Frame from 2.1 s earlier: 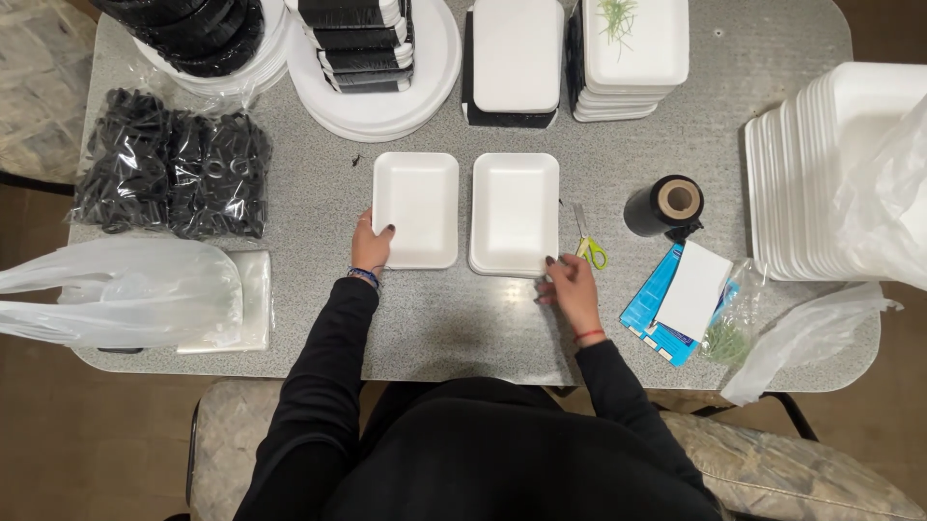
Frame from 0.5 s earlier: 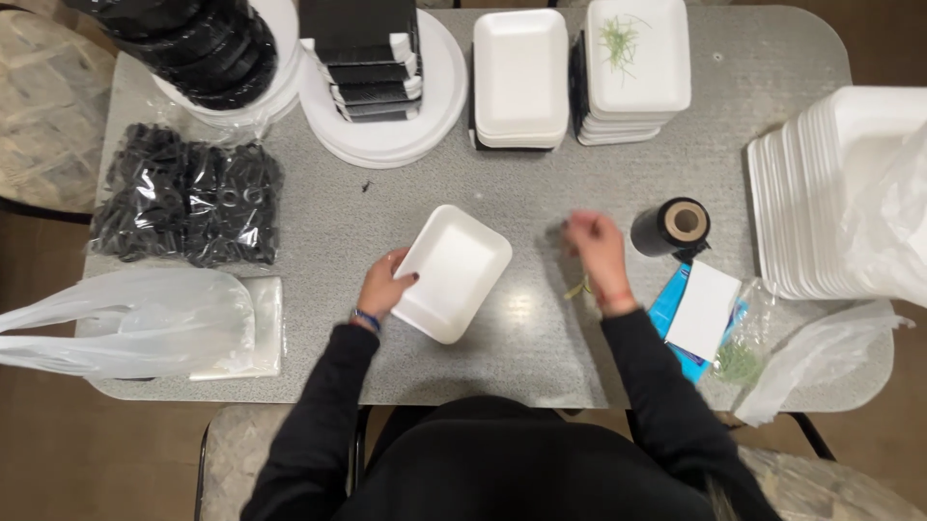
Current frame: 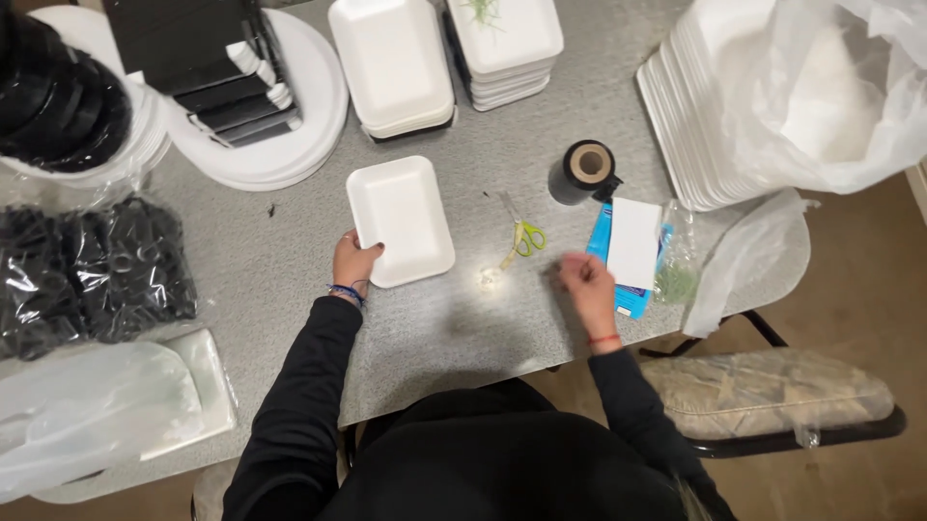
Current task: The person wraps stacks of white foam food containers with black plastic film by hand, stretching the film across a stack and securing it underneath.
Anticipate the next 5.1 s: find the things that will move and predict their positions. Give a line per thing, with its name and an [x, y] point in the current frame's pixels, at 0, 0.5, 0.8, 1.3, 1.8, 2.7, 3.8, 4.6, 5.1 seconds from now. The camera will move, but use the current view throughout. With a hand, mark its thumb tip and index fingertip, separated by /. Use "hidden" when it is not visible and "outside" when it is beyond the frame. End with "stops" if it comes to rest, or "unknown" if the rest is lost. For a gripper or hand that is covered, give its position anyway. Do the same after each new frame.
white foam tray stack: [401, 221] [393, 204] stops
roll of black plastic film: [582, 171] [582, 171] [581, 171] [576, 172] [532, 254] [529, 241] [534, 249] [537, 248] [528, 250]
left hand: [381, 244]/[373, 228] [376, 231]/[334, 207] [411, 258]/[384, 215] [438, 273]/[428, 239] [416, 239]/[456, 214] [471, 233]/[460, 232] [449, 259]/[451, 233] [446, 257]/[444, 250] [410, 227]/[428, 206]
right hand: [563, 269]/[566, 259] [587, 195]/[634, 125] [575, 193]/[578, 137] [625, 198]/[582, 164] [546, 287]/[507, 236] [538, 270]/[523, 228] [544, 274]/[528, 230] [550, 271]/[529, 230] [543, 272]/[520, 236]

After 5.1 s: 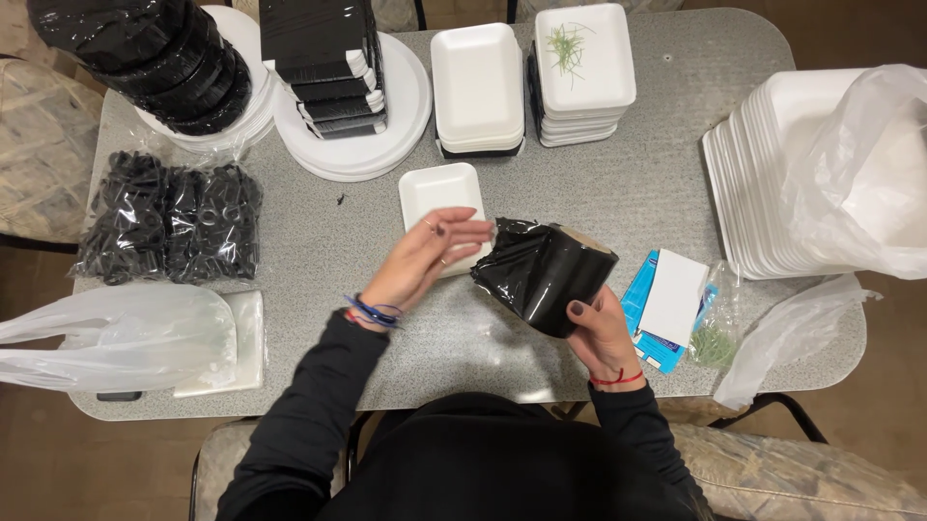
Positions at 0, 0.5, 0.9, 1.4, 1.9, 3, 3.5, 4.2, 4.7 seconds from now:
roll of black plastic film: [563, 281] [557, 275] [549, 272] [542, 287] [537, 294] [569, 260] [624, 129] [556, 143] [515, 117]
left hand: [458, 238]/[478, 222] [496, 225]/[503, 237] [513, 213]/[511, 211] [546, 235]/[545, 227] [550, 235]/[547, 230] [507, 460]/[513, 439] [543, 371]/[587, 325] [567, 198]/[547, 117] unknown
right hand: [574, 304]/[559, 268] [554, 299]/[556, 257] [589, 297]/[542, 254] [614, 272]/[540, 233] [556, 322]/[525, 257] [587, 257]/[570, 249] [641, 101]/[645, 66] [687, 164]/[604, 108] [645, 233]/[570, 179]

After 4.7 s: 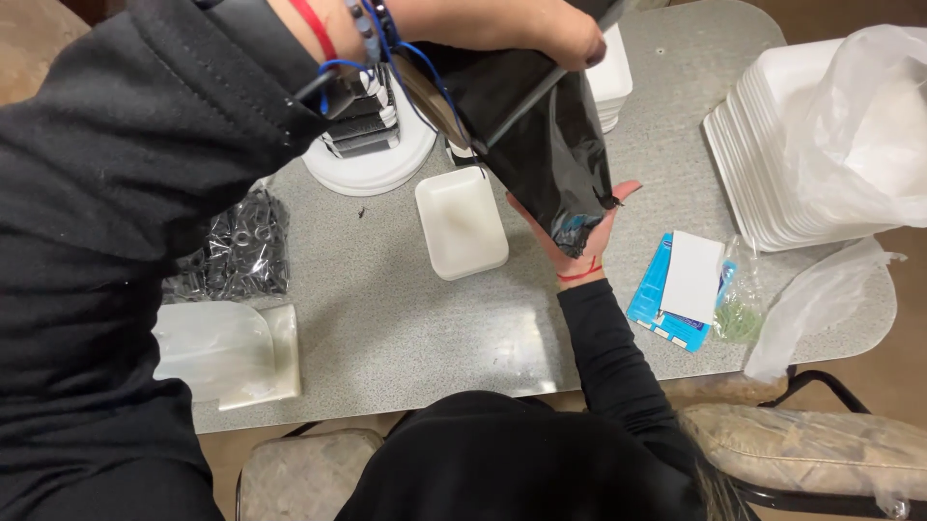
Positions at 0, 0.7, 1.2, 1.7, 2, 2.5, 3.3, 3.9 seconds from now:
roll of black plastic film: [505, 76] [462, 59] [425, 91] [393, 256] [394, 291] [370, 323] [358, 339] [332, 332]
right hand: [640, 186]/[563, 144] [623, 173]/[532, 161] [606, 151]/[577, 158] [629, 138]/[630, 169] [618, 130]/[628, 161] [667, 151]/[672, 177] [691, 227]/[690, 244] [606, 260]/[615, 276]

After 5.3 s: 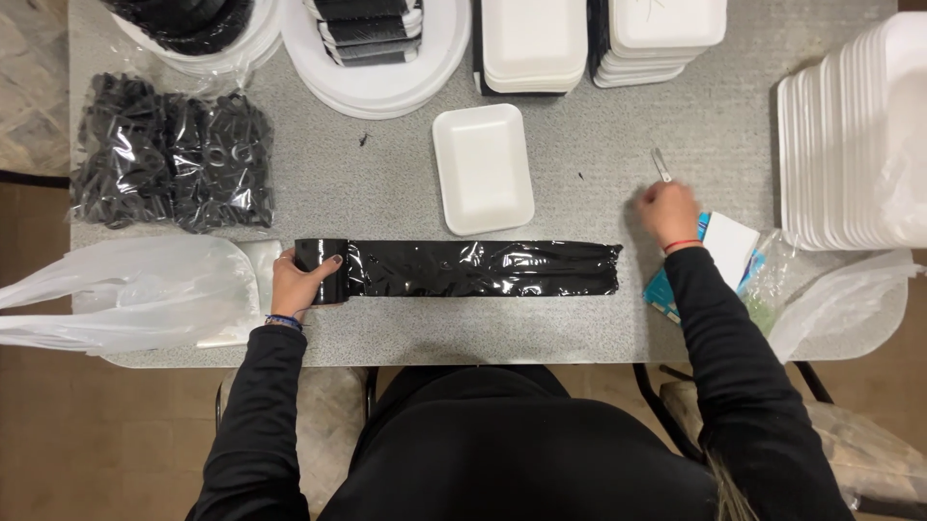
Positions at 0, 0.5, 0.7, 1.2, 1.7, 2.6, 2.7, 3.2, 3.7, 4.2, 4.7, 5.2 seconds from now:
white foam tray stack: [482, 169] [482, 169] [482, 169] [446, 168] [469, 154] [473, 236] [475, 239] [479, 237] [481, 242] stops
roll of black plastic film: [322, 271] [333, 269] [344, 266] [342, 254] [344, 250] [343, 239] [345, 240] [347, 240] [345, 244] [345, 244] [327, 245] [327, 245]
left hand: [337, 260]/[323, 255] [347, 257]/[335, 253] [361, 253]/[343, 248] [360, 243]/[331, 239] [361, 238]/[323, 235] [366, 228]/[329, 225] [366, 228]/[330, 225] [368, 228]/[328, 225] [363, 233]/[330, 226] [358, 232]/[304, 223] [464, 267]/[458, 231] [475, 261]/[475, 240]
right hand: [638, 204]/[646, 201] [625, 235]/[627, 231] [633, 207]/[641, 200] [496, 170]/[514, 170] [510, 164]/[520, 158] [505, 248]/[515, 239] [505, 250]/[516, 240] [507, 251]/[519, 242] [633, 233]/[641, 234] [630, 226]/[636, 229] [608, 225]/[616, 225] [539, 221]/[542, 217]

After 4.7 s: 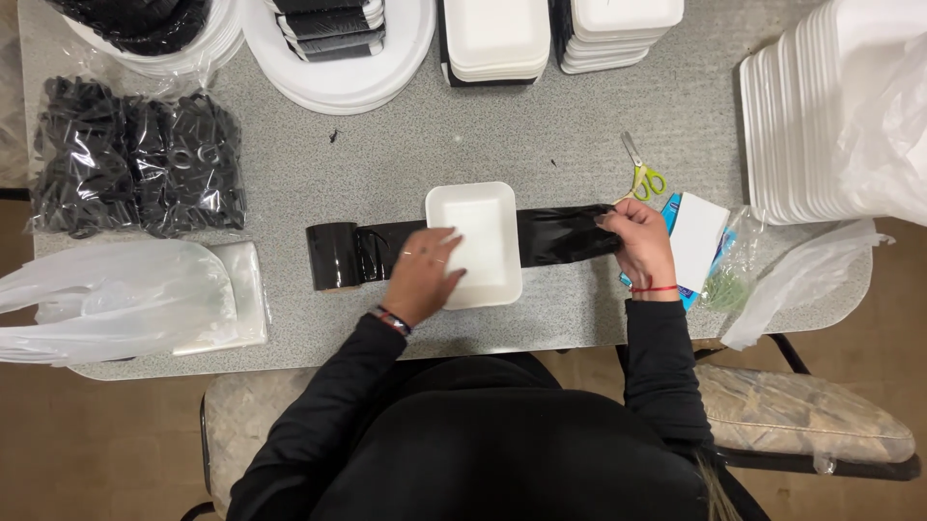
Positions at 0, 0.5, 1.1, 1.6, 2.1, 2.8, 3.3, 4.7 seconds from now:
white foam tray stack: [474, 245] [470, 245] [472, 241] [472, 245] [472, 245] [474, 244] [464, 243] [456, 233]
left hand: [461, 269]/[453, 234] [471, 262]/[470, 241] [426, 240]/[422, 223] [428, 243]/[421, 226] [439, 243]/[420, 243] [435, 239]/[426, 236] [419, 238]/[402, 232] [571, 209]/[559, 202]
right hand: [602, 220]/[610, 219] [535, 219]/[538, 216] [482, 228]/[488, 227] [468, 229]/[467, 234] [470, 247]/[469, 241] [508, 252]/[531, 240] [491, 276]/[513, 261] [499, 273]/[520, 264]

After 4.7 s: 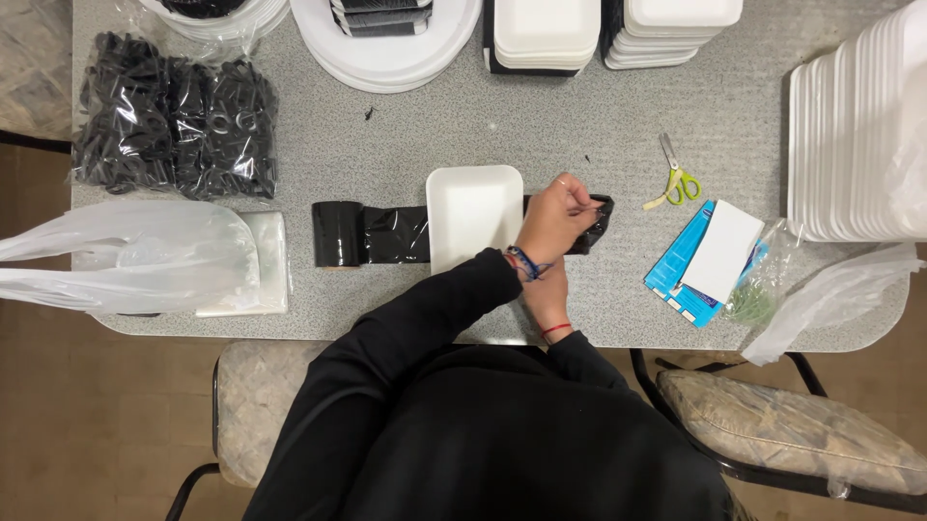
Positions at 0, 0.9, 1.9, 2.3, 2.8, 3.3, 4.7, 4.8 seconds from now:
white foam tray stack: [475, 227] [459, 226] [465, 230] [465, 230] [465, 230] [465, 230] [446, 229] [452, 229]
roll of black plastic film: [338, 234] [327, 230] [379, 232] [376, 224] stops
left hand: [595, 211]/[584, 202] [639, 218]/[633, 209] [544, 201]/[532, 193] [509, 207]/[495, 198] [447, 214]/[433, 209] [398, 218]/[385, 218] [383, 227]/[379, 222] [384, 225]/[379, 220]
right hand: [516, 271]/[538, 263] [514, 284]/[513, 273] [505, 289]/[530, 283] [553, 279]/[557, 272] [537, 241]/[533, 230] [514, 199]/[513, 185] [472, 186]/[473, 158] [476, 188]/[473, 165]

